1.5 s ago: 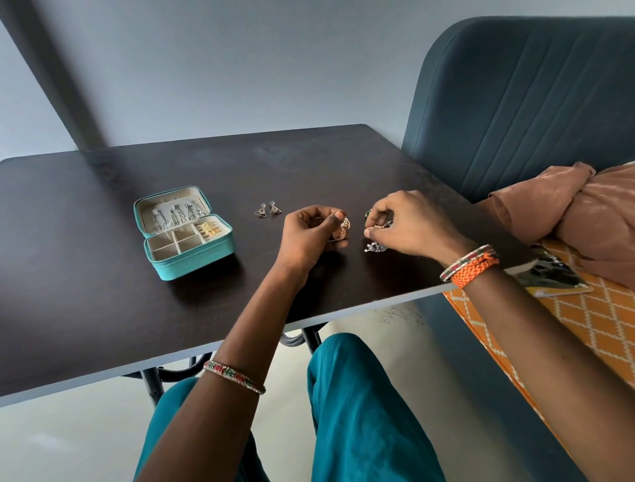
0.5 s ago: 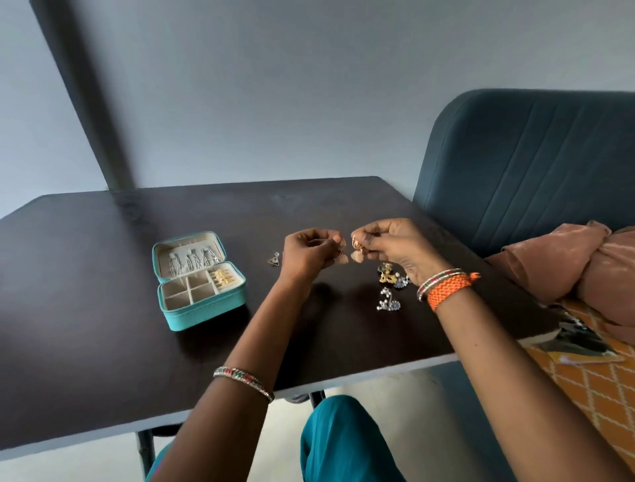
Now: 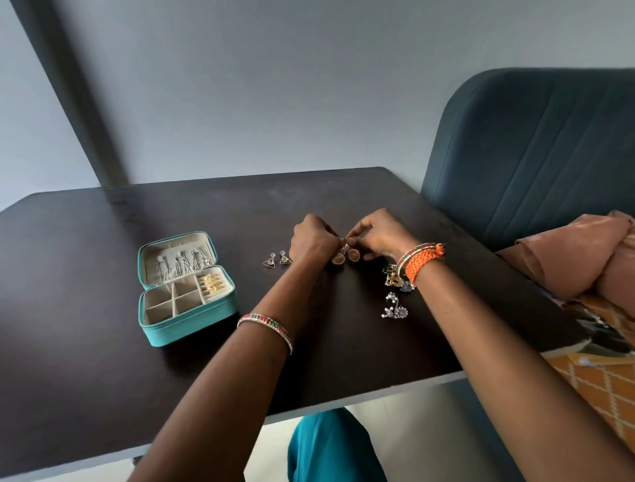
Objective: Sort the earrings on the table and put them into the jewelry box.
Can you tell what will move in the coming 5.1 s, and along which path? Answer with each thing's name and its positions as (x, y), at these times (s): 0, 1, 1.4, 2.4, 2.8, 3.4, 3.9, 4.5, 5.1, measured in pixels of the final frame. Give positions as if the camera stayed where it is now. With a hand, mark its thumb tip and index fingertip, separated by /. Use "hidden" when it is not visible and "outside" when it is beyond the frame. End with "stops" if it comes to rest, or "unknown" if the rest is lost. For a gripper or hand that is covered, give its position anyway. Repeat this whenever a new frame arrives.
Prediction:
silver dangling earring: (407, 286) (407, 286) (407, 286) (418, 294) (419, 288) (370, 292) (344, 315) (345, 331) (349, 331)
silver dangling earring: (394, 308) (394, 308) (394, 308) (394, 308) (394, 308) (394, 308) (394, 308) (394, 308) (362, 311)
left hand: (343, 239)/(337, 238) (358, 232)/(361, 241) (358, 267)/(358, 275) (370, 286)/(375, 289) (387, 272)/(391, 274) (376, 299)/(368, 268) (346, 285)/(347, 281) (348, 292)/(350, 292) (356, 295)/(355, 286)
right hand: (348, 243)/(347, 242) (412, 231)/(395, 233) (420, 267)/(410, 266) (422, 282)/(423, 284) (430, 263)/(424, 266) (380, 283)/(371, 286) (412, 288)/(403, 285) (401, 310)/(402, 314) (365, 285)/(370, 284)

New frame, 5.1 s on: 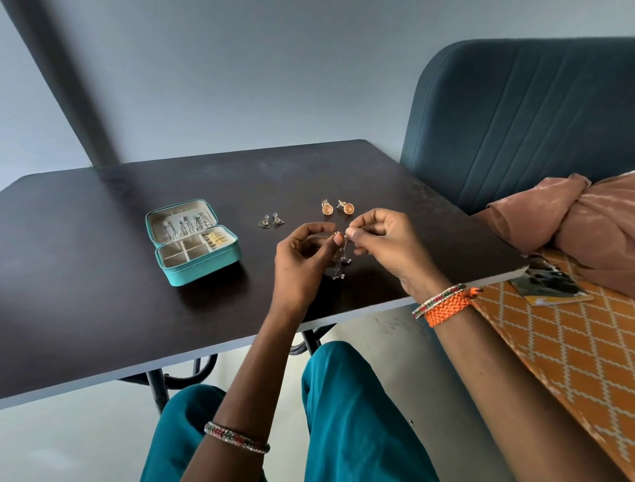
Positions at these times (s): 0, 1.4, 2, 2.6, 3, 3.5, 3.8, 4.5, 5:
silver dangling earring: (335, 265) (283, 297) (286, 312) (287, 286) (285, 282) (282, 277) stops
silver dangling earring: (345, 253) (301, 290) (299, 308) (298, 283) (295, 276) stops
left hand: (340, 237)/(338, 230) (287, 264)/(286, 258) (290, 279)/(290, 275) (288, 253)/(280, 255) (278, 253)/(275, 258) (244, 231)/(262, 254) (297, 206)/(311, 225) (358, 234)/(363, 225) (372, 230)/(370, 226)
right hand: (348, 231)/(351, 230) (295, 263)/(290, 255) (297, 278)/(292, 275) (293, 257)/(291, 256) (294, 254)/(292, 254) (324, 244)/(316, 239) (389, 209)/(382, 204) (371, 231)/(374, 230) (374, 223)/(371, 229)

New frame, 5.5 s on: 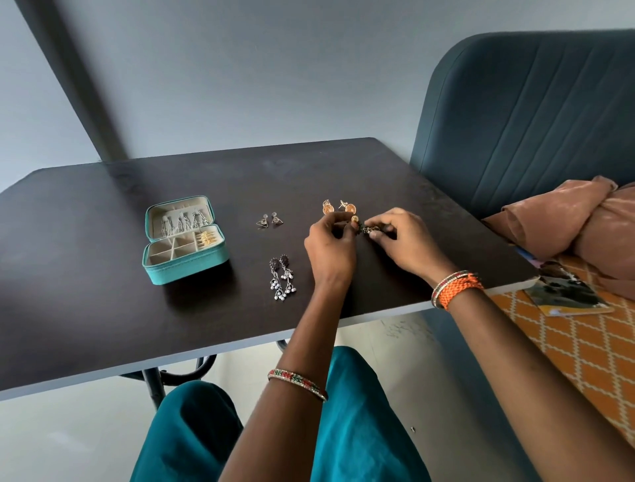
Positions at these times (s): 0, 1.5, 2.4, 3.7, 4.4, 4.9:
green and gold pearl earring: (355, 222) (368, 228) (372, 229) (369, 264) hidden hidden
green and gold pearl earring: (368, 230) (379, 243) (378, 252) (388, 258) (394, 254) (394, 260)
left hand: (352, 223)/(355, 217) (364, 229)/(367, 226) (368, 231)/(369, 230) (365, 258)/(363, 257) (378, 254)/(375, 254) (376, 252)/(373, 257)
right hand: (373, 232)/(368, 222) (375, 235)/(374, 227) (382, 254)/(382, 253) (390, 250)/(380, 240) (394, 248)/(394, 246) (394, 249)/(393, 248)

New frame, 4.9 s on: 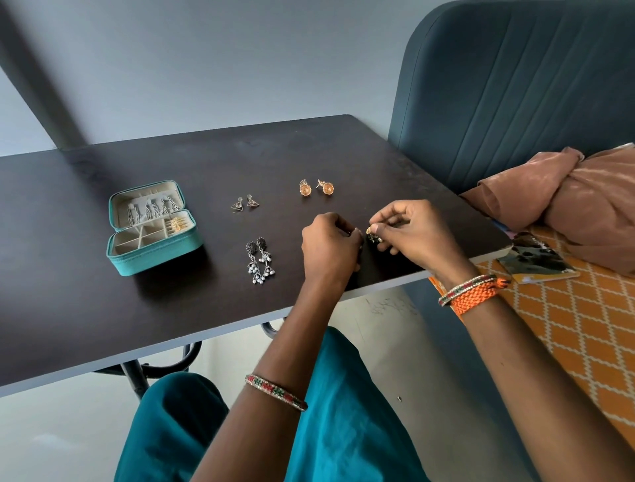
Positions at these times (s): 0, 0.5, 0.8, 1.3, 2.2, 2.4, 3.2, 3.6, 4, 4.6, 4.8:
triangle crystal earring: (237, 205) (237, 205) hidden hidden hidden hidden (188, 236) (181, 268) (158, 285) (171, 304) (173, 311)
triangle crystal earring: (252, 202) (252, 202) (252, 202) (252, 202) (245, 183) (243, 179) (234, 218) (226, 253) (216, 267) (220, 286) (219, 287)
teal jewelry box: (153, 231) (153, 231) (153, 231) (153, 231) (139, 231) (128, 231) stops
left hand: (355, 229)/(352, 234) (344, 210)/(340, 221) (275, 165)/(283, 173) (232, 198)/(236, 194) (233, 187)/(233, 190) (228, 168)/(231, 163) (200, 225)/(207, 208) (182, 266)/(201, 238) (176, 277)/(189, 246) (179, 297)/(199, 270) (181, 298)/(197, 277)
right hand: (373, 225)/(372, 224) (381, 215)/(373, 210) (378, 183)/(366, 174) (266, 181)/(257, 187) (243, 194)/(250, 199) (246, 174)/(246, 182) (225, 218)/(216, 210) (249, 250)/(209, 234) (240, 255)/(197, 245) (231, 278)/(207, 266) (215, 288)/(204, 271)

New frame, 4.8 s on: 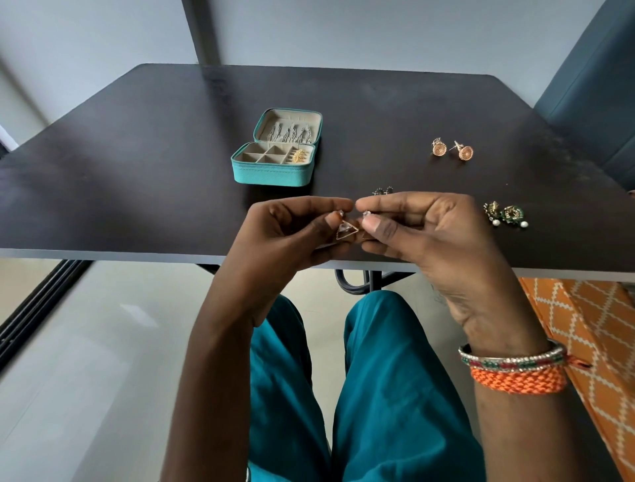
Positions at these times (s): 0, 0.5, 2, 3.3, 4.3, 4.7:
triangle crystal earring: (345, 228) (339, 226) hidden hidden hidden (253, 157)
triangle crystal earring: (369, 221) (362, 223) hidden (257, 156) (253, 160) (260, 155)
left hand: (335, 220)/(354, 204) (338, 223)/(344, 200) (261, 155)/(268, 148) (247, 145)/(246, 145) (241, 147)/(242, 144) (240, 143)/(243, 142)
right hand: (365, 220)/(358, 201) (364, 217)/(349, 197) (268, 116)/(272, 108) (254, 153)/(254, 145) (248, 157)/(244, 148) (258, 121)/(255, 112)

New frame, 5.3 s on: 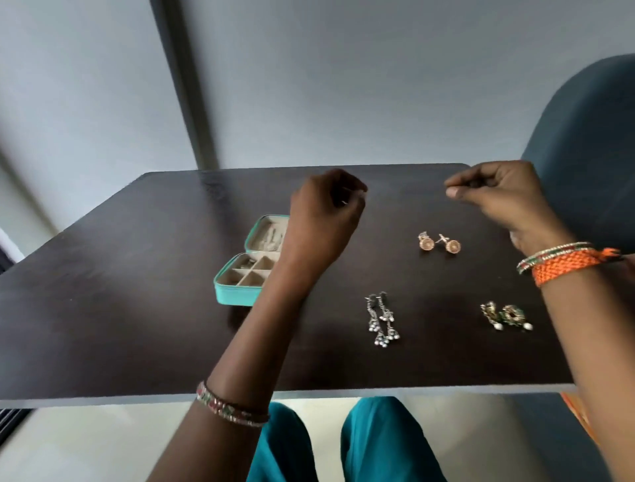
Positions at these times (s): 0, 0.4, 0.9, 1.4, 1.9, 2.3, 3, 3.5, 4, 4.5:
gold bell earring: (426, 241) (426, 241) (419, 242) (413, 229) (381, 281) (370, 317) (357, 338) (357, 335) (347, 334) (342, 335)
gold bell earring: (450, 244) (453, 244) (452, 239) (451, 231) (406, 276) (394, 319) (377, 341) (376, 340) (372, 342) (365, 344)
left hand: (364, 192)/(371, 196) (419, 218)/(408, 231) (421, 229)/(420, 231) (416, 210)/(421, 209) (379, 277)/(388, 252) (367, 313)/(370, 291) (345, 323)/(361, 312) (357, 324)/(360, 307) (339, 328)/(348, 306) (335, 326)/(332, 299)
right hand: (448, 197)/(447, 187) (439, 233)/(438, 235) (437, 241)/(441, 238) (426, 215)/(426, 213) (403, 266)/(388, 239) (395, 297)/(382, 273) (383, 323)/(369, 296) (379, 323)/(369, 296) (378, 332)/(363, 299) (374, 332)/(357, 302)

